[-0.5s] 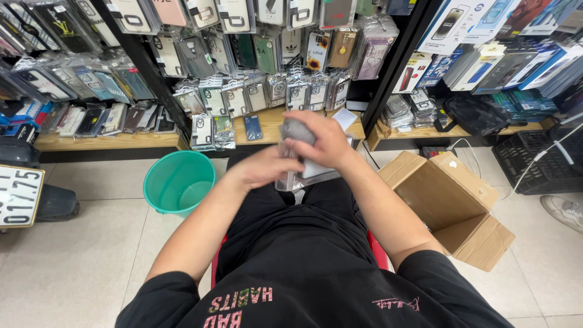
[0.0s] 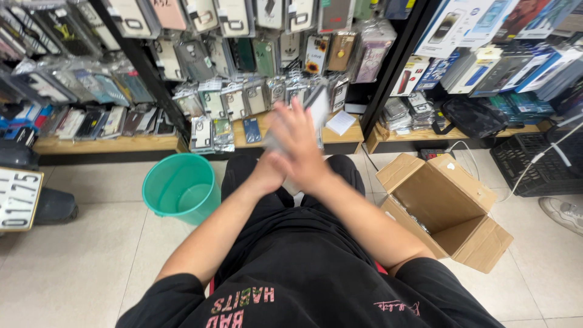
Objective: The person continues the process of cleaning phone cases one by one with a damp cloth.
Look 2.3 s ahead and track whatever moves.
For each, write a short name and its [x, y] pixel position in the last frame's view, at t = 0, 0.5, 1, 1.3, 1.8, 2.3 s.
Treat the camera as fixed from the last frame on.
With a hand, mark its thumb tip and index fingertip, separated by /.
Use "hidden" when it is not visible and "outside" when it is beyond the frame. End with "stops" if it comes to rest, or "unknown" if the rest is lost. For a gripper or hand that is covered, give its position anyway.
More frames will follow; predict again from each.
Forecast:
phone case in clear plastic bag: [305, 118] [310, 119] [287, 137] [280, 132] [304, 172] [296, 172]
gray cleaning cloth: [278, 138] [278, 136] [289, 123] [298, 107] [310, 120] [291, 144]
left hand: [290, 158]/[289, 125] [293, 159]/[298, 137] [274, 142]/[281, 119] [252, 140]/[271, 122] [280, 159]/[298, 145] [295, 169]/[298, 166]
right hand: [281, 149]/[283, 115] [280, 141]/[273, 126] [300, 129]/[288, 111] [294, 122]/[294, 100] [307, 121]/[306, 110] [287, 142]/[282, 138]

